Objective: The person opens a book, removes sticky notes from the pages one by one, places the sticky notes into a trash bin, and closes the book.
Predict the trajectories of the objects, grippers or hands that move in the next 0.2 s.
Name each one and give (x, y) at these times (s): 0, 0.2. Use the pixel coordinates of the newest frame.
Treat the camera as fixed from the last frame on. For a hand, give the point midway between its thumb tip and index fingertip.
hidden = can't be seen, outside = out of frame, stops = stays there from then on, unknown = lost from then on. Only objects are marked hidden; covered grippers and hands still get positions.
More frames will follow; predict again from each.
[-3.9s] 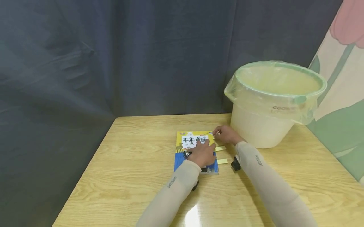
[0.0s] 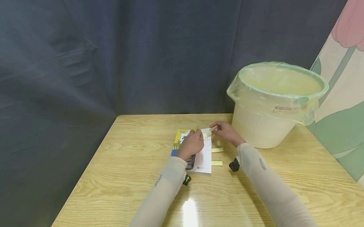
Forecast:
left hand: (207, 137) (199, 134)

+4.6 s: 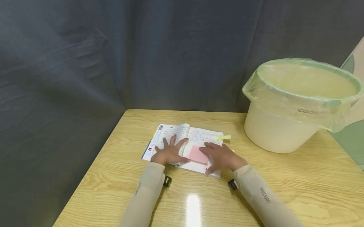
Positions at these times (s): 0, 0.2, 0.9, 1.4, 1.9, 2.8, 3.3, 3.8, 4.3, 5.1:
pink square sticky note: (198, 155) (199, 154) (199, 150) (199, 147) (203, 145) (205, 143) (208, 142) (210, 140) (213, 136) (221, 126)
right hand: (207, 160) (209, 159) (206, 152) (207, 146) (213, 148) (217, 145) (220, 144) (222, 143) (227, 139) (236, 129)

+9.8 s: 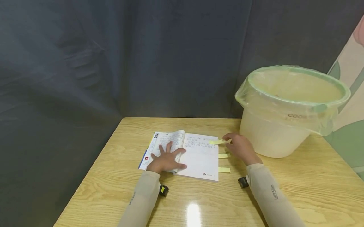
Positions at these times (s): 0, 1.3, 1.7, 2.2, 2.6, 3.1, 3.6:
yellow sticky tab: (219, 142) (220, 145) (219, 143) (224, 140) (225, 135) (228, 118) (251, 100)
right hand: (229, 142) (230, 143) (232, 143) (233, 142) (236, 137) (240, 122) (265, 102)

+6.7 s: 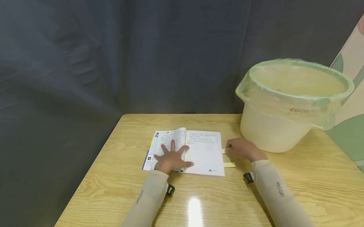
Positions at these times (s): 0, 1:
left hand: (195, 154) (192, 145)

